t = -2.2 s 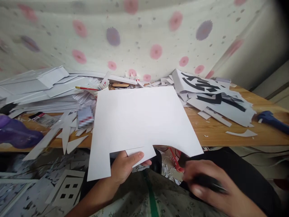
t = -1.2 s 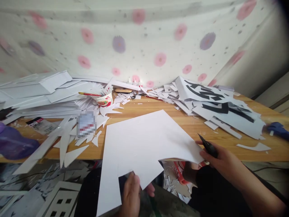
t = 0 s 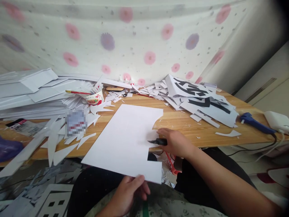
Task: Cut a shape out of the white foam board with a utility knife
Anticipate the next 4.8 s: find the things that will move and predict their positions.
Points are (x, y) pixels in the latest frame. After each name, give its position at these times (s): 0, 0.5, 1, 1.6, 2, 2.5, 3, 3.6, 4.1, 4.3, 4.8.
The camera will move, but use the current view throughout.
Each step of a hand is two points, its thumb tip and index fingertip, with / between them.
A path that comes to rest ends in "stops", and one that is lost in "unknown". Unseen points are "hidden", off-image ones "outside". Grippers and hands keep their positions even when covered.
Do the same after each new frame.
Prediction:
white foam board: (126, 140) (131, 137) (130, 137) (133, 142) (129, 147) (130, 147) (130, 148) (130, 146) (131, 148) stops
black utility knife: (159, 142) (184, 129) (167, 129) (184, 117) (188, 127) (175, 133) (174, 134) (171, 136) (171, 137) stops
left hand: (144, 174)/(148, 183) (108, 162)/(109, 155) unknown
right hand: (161, 145)/(155, 134) (178, 123)/(175, 114) (167, 129)/(165, 121) (188, 114)/(179, 111) (173, 122)/(168, 120) (160, 130)/(159, 126) (159, 132)/(159, 127) (159, 133)/(157, 128) (158, 133)/(155, 129) (159, 134)/(156, 130) (160, 135)/(156, 131)

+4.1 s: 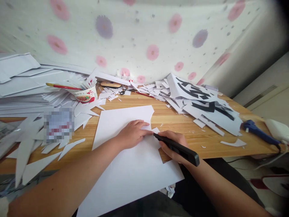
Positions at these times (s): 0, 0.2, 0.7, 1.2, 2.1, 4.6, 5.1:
white foam board: (127, 157) (127, 157) (128, 158) (127, 156) (127, 156) (121, 147) (126, 156)
black utility knife: (177, 148) (176, 148) (178, 150) (181, 155) (189, 168) (197, 164) (187, 144)
right hand: (161, 141)/(158, 136) (162, 143)/(158, 138) (163, 144)/(159, 140) (165, 147)/(162, 143) (171, 157)/(166, 149) (181, 155)/(191, 136) (177, 141)/(183, 125)

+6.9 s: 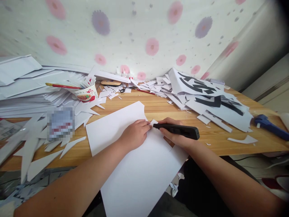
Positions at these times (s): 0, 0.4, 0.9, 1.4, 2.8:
black utility knife: (177, 130) (176, 132) (181, 136) (186, 141) (183, 131)
left hand: (144, 132)/(153, 127) (145, 132)/(153, 127) (146, 132)/(152, 127) (144, 131)/(154, 127) (113, 188)/(114, 171)
right hand: (161, 129)/(159, 126) (162, 130)/(157, 127) (165, 134)/(161, 131) (169, 138)/(165, 135) (177, 122)/(172, 119)

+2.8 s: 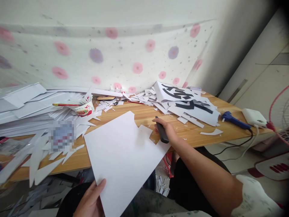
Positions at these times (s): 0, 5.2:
white foam board: (123, 157) (110, 145)
black utility knife: (162, 130) (172, 130)
right hand: (156, 123)/(154, 122) (159, 128)/(165, 119)

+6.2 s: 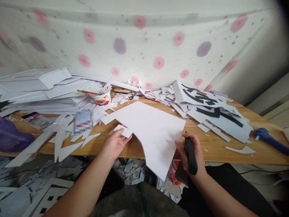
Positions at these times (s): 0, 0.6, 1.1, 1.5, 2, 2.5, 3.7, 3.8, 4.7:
white foam board: (154, 128) (149, 129) (146, 125) (146, 127) (149, 129) (151, 128) (148, 124) stops
black utility knife: (191, 154) (172, 153) (165, 144) (169, 151) (168, 155) (160, 155) (177, 137) (166, 133) (149, 135)
left hand: (125, 129)/(125, 125) (124, 129)/(123, 123) (135, 158)/(136, 139) (142, 175)/(140, 146) (143, 174)/(143, 153) (136, 169)/(138, 142) (132, 160)/(132, 153) (132, 161)/(133, 155) (133, 161)/(134, 157)
right hand: (177, 141)/(184, 137) (166, 157)/(164, 143) (158, 152)/(158, 134) (161, 153)/(160, 139) (161, 157)/(160, 143) (157, 158)/(155, 141) (163, 131)/(157, 128) (155, 132)/(149, 130) (133, 142)/(132, 138)

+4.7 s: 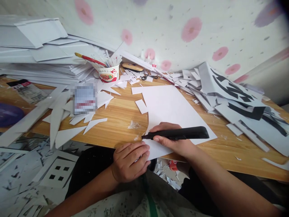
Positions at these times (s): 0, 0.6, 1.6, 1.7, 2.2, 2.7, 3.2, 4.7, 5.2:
white foam board: (169, 115) (170, 113) (169, 114) (169, 114) (170, 115) (172, 115) (173, 116) (174, 119) (174, 121)
black utility knife: (177, 134) (177, 130) (178, 139) (178, 139) (180, 142) (187, 145) (191, 153) (260, 182) (263, 178)
left hand: (148, 160)/(149, 156) (148, 160)/(149, 155) (149, 159)/(150, 156) (149, 159)/(150, 156) (149, 159)/(149, 155) (150, 159)/(149, 155) (150, 159)/(149, 155) (149, 158)/(151, 155) (150, 157)/(152, 162)
right hand: (153, 139)/(150, 134) (154, 136)/(152, 133) (159, 145)/(153, 139) (159, 145)/(154, 138) (160, 146)/(154, 139) (164, 147)/(158, 141) (166, 149)/(162, 145) (214, 166)/(211, 162) (219, 161)/(215, 156)

